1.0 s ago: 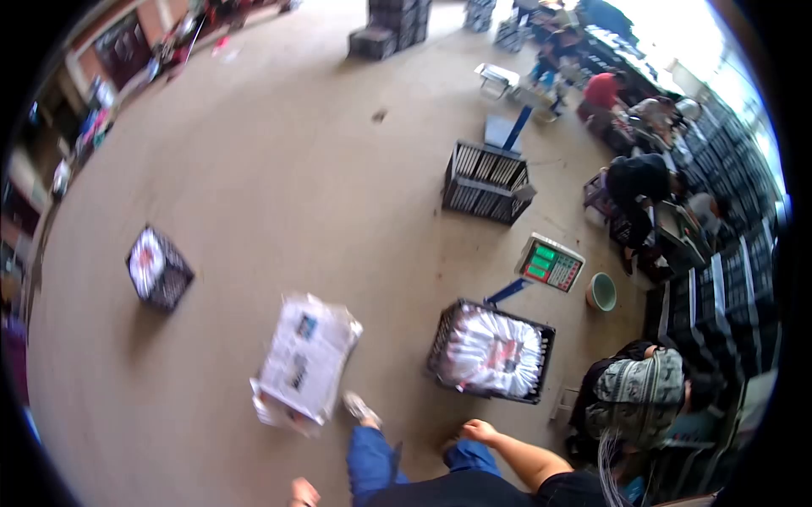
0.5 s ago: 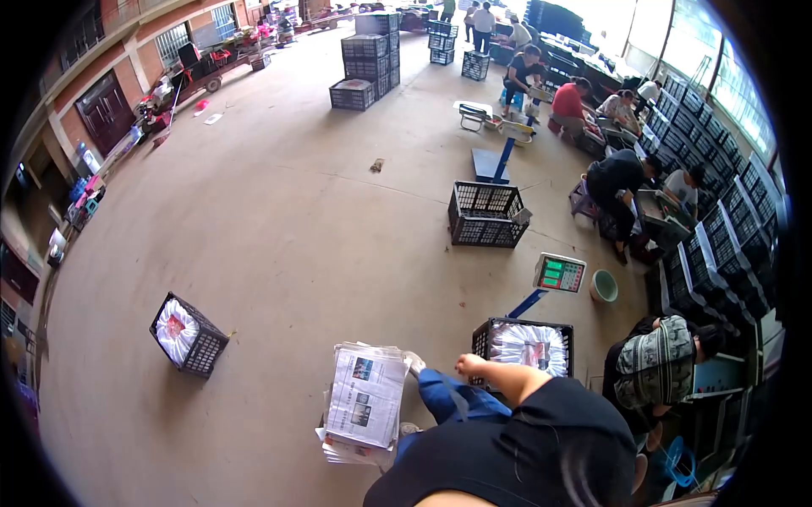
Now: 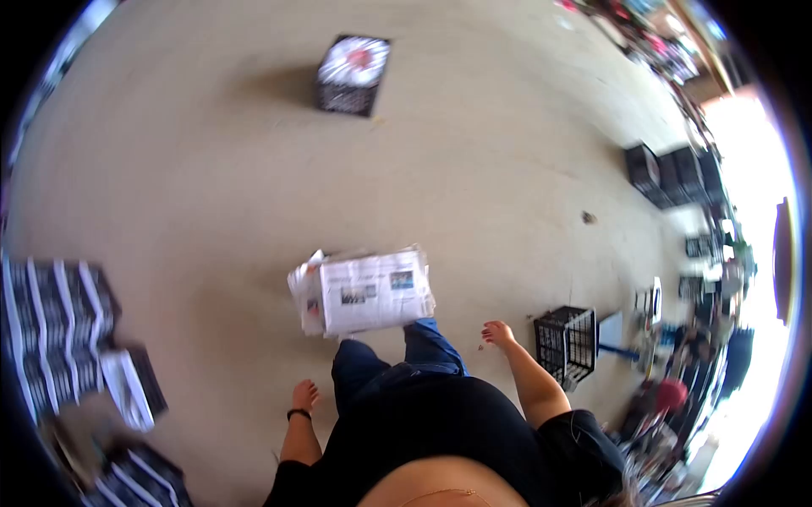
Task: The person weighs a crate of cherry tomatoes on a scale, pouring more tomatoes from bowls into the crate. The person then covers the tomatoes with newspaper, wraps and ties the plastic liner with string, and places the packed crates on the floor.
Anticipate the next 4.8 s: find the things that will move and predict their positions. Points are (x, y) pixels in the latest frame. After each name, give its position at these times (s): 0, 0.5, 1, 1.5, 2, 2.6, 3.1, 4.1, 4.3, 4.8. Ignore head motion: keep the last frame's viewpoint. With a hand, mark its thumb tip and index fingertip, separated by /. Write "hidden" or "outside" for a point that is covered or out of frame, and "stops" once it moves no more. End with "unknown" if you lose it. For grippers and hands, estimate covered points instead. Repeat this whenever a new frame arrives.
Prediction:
black crate with tied white liner and grey newspaper: (451, 427) (451, 427) (451, 427) (451, 427) (451, 427) (499, 391) (481, 342) (462, 270) (447, 229) (427, 168)
left hand: (308, 379)/(310, 379) (329, 448)/(332, 446) (339, 440)/(342, 438) (474, 437)/(471, 433) (528, 381)/(526, 387) (528, 360)/(528, 360) (507, 301)/(507, 301) (478, 227)/(475, 229) (456, 184)/(453, 188) (439, 127)/(435, 131)
right hand: (488, 324)/(484, 324) (449, 361)/(448, 362) (459, 344)/(460, 346) (392, 344)/(393, 339) (491, 395)/(485, 406) (511, 370)/(510, 370) (491, 310)/(490, 311) (456, 234)/(456, 234) (433, 190)/(432, 191) (416, 127)/(415, 129)

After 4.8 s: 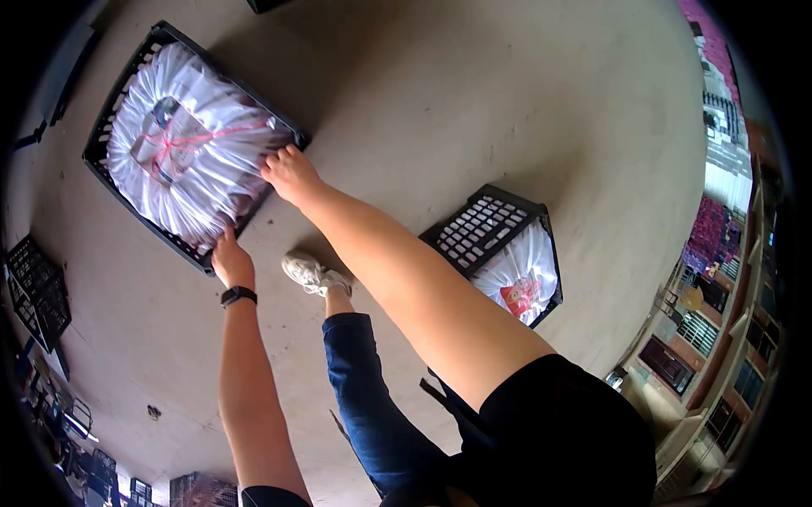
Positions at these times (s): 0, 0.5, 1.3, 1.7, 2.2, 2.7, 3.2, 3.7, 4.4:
black crate with tied white liner and grey newspaper: (190, 147) (285, 219) (409, 329) (430, 350) (436, 357) (443, 349) stops
left hand: (231, 245)/(229, 226) (370, 340)/(369, 330) (465, 409)/(464, 405) (474, 418)/(473, 415) (475, 421)/(473, 418) (487, 440)/(488, 435) outside outside unknown
right hand: (272, 175)/(271, 172) (416, 298)/(413, 296) (489, 388)/(487, 384) (496, 400)/(494, 398) (496, 404)/(494, 401) (528, 424)/(524, 420) (572, 448)/(570, 448) outside outside

